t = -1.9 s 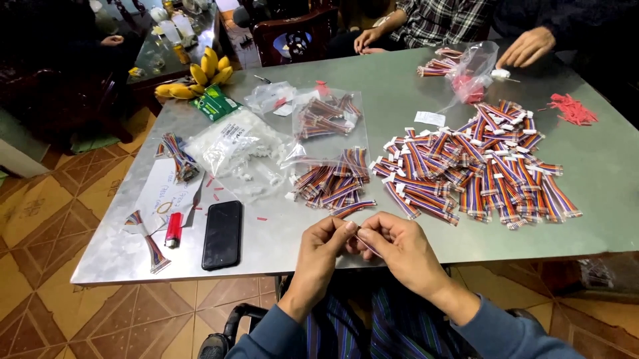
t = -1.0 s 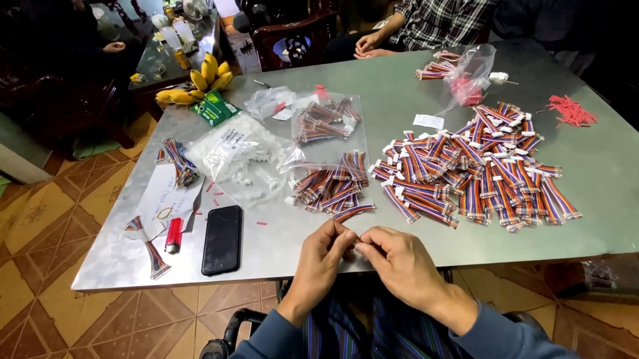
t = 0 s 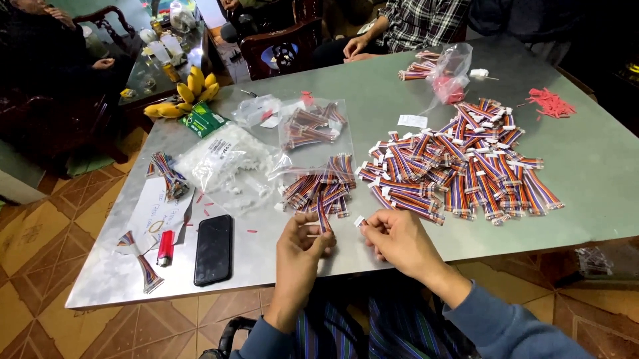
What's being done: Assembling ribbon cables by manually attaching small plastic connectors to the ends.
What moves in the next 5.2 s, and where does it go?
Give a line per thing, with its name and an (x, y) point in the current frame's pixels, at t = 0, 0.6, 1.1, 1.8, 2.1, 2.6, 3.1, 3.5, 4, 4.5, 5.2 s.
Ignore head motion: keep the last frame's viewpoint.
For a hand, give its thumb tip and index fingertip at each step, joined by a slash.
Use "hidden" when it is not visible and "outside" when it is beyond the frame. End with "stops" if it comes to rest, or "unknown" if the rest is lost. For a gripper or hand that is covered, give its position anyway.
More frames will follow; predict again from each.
striped ribbon cable: (323, 219) (339, 224) (353, 227) (360, 242) (359, 263) (367, 276) (344, 242) (364, 235) (360, 230) (352, 232) (351, 235)
small white plastic connector: (279, 206) (279, 206) (279, 206) (279, 206) (279, 206) (279, 206) (279, 206) (275, 208) (306, 218) (343, 231) (342, 231)
left hand: (328, 233)/(319, 219) (340, 236)/(326, 210) (355, 243)/(335, 208) (366, 264)/(345, 214) (344, 240)/(348, 235) (354, 246)/(347, 251) (339, 232)/(337, 241) (278, 211)/(274, 205) (296, 241)/(296, 237) (343, 234)/(341, 231) (337, 229)/(346, 218)
right hand: (362, 227)/(366, 240) (376, 201)/(379, 196) (347, 243)/(350, 249) (352, 234)/(363, 244) (345, 245)/(355, 254) (349, 258)/(364, 266) (341, 239)/(340, 252) (354, 229)/(356, 237) (353, 231)/(355, 241) (353, 233)/(350, 240) (353, 235)/(350, 244)

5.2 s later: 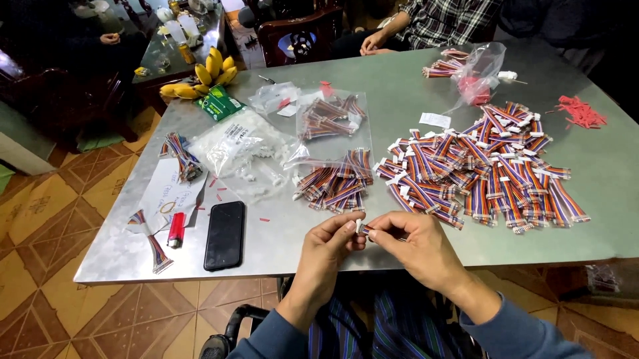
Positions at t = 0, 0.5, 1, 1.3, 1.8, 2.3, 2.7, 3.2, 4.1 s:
left hand: (354, 224)/(364, 214) (356, 226)/(365, 216) (361, 231)/(369, 224) (361, 236)/(369, 226) (357, 231)/(365, 224) (355, 227)/(360, 216) (357, 225)/(363, 215) (355, 221)/(361, 231) (356, 222)/(357, 234)
right hand: (371, 232)/(367, 241) (371, 232)/(367, 242) (376, 239)/(376, 251) (371, 242)/(373, 249) (368, 233)/(369, 243) (366, 233)/(363, 236) (365, 235)/(362, 236) (362, 228)/(362, 237) (361, 234)/(364, 242)

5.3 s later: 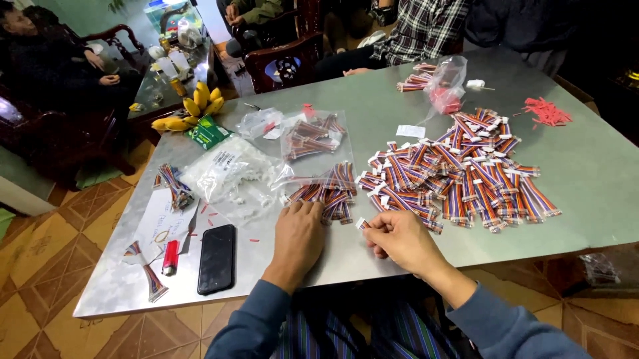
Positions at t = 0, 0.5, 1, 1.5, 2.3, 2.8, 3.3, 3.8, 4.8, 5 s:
striped ribbon cable: (367, 227) (388, 210) hidden hidden hidden hidden hidden hidden hidden hidden
striped ribbon cable: hidden (304, 222) (350, 224) (352, 241) (354, 272) (365, 279) (355, 245) (357, 234) (349, 239) (349, 239)
small white plastic connector: (360, 223) (384, 201) hidden hidden hidden hidden hidden hidden hidden hidden
small white plastic connector: hidden hidden (280, 214) (280, 214) (280, 214) (280, 214) (280, 214) (298, 221) (338, 235) (338, 235)
left hand: (315, 220)/(319, 213) (317, 223)/(317, 215) (352, 243)/(335, 224) (355, 260)/(339, 222) (346, 244)/(344, 247) (348, 247)/(344, 256) (325, 232)/(326, 230) (278, 213)/(274, 214) (333, 233)/(341, 224) (336, 234)/(342, 224)
right hand: (368, 233)/(367, 236) (390, 201)/(389, 196) (344, 244)/(344, 251) (344, 242)/(355, 249) (341, 255)/(349, 263) (343, 260)/(361, 269) (346, 241)/(346, 248) (356, 238)/(355, 243) (349, 239)/(347, 251) (349, 240)/(349, 252)

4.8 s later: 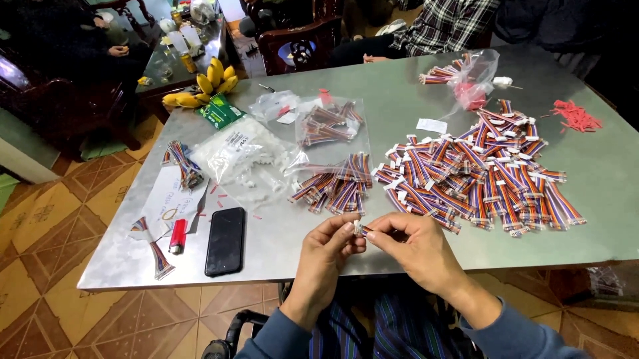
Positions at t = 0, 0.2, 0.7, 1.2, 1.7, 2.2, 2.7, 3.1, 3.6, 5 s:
left hand: (351, 226)/(359, 216) (354, 226)/(360, 217) (356, 228)/(362, 221) (360, 233)/(365, 226) (361, 237)/(366, 230) (359, 232)/(364, 226) (359, 235)/(366, 230) (357, 229)/(363, 238) (361, 233)/(366, 241) (360, 229)/(357, 245)
right hand: (369, 233)/(366, 245) (369, 234)/(367, 246) (370, 235)/(371, 247) (371, 238)/(375, 250) (374, 238)/(373, 246) (367, 241)/(374, 251) (365, 243)/(369, 253) (363, 239)/(365, 243) (365, 239)/(366, 249) (362, 244)/(368, 256)

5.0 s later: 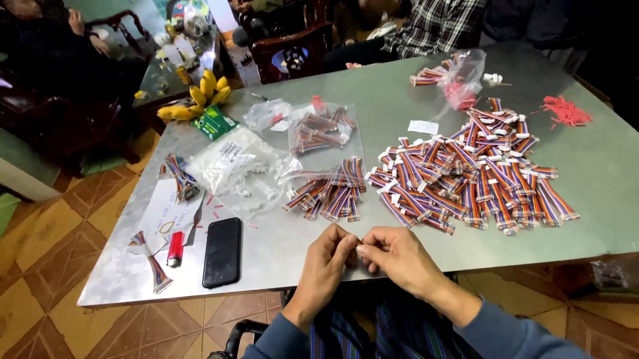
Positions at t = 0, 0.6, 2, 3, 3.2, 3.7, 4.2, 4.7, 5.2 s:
striped ribbon cable: (360, 242) (376, 232) (400, 218) stops
striped ribbon cable: hidden hidden (354, 225) (368, 246) (368, 244) (369, 247) (372, 277) (353, 246) (364, 239)
small white plastic connector: hidden (367, 226) (379, 212) stops
left hand: (354, 235)/(352, 250) (324, 207)/(324, 197) (358, 243)/(342, 232) (377, 267)/(360, 230) (374, 263)/(356, 227) (367, 262)/(356, 228) (362, 246)/(362, 251) (348, 235)/(346, 244) (284, 196)/(287, 192)
right hand: (358, 249)/(364, 261) (376, 237)/(376, 245) (357, 237)/(357, 235) (361, 238)/(367, 244) (360, 237)/(367, 248) (361, 238)/(374, 251) (361, 257)/(368, 266) (351, 249)/(349, 252) (363, 240)/(362, 246)

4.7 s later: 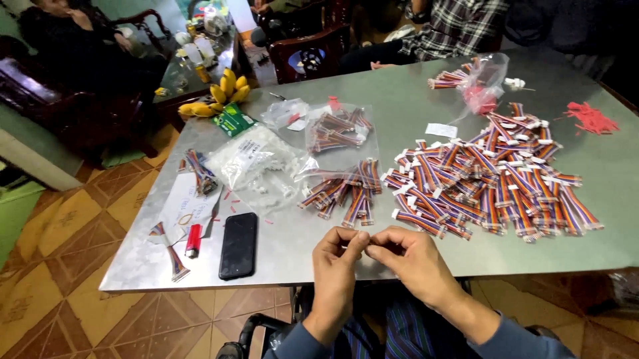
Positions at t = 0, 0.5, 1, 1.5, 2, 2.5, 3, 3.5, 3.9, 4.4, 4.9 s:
handful of white plastic connectors: hidden hidden (265, 158) (268, 155) (268, 160) (283, 180) (286, 188) (287, 195) stops
left hand: (364, 234)/(362, 243) (301, 193)/(305, 189) (284, 185)/(286, 166) (290, 159)/(283, 154) (278, 168)/(279, 171) (304, 192)/(300, 195) (303, 211)/(311, 203) (299, 208)/(308, 189) (306, 236)/(306, 233) (310, 232)/(310, 229) (337, 241)/(334, 230)
right hand: (367, 248)/(365, 251) (379, 239)/(377, 246) (372, 237)/(375, 249) (372, 237)/(375, 250) (373, 237)/(376, 250) (373, 238)/(375, 249) stops

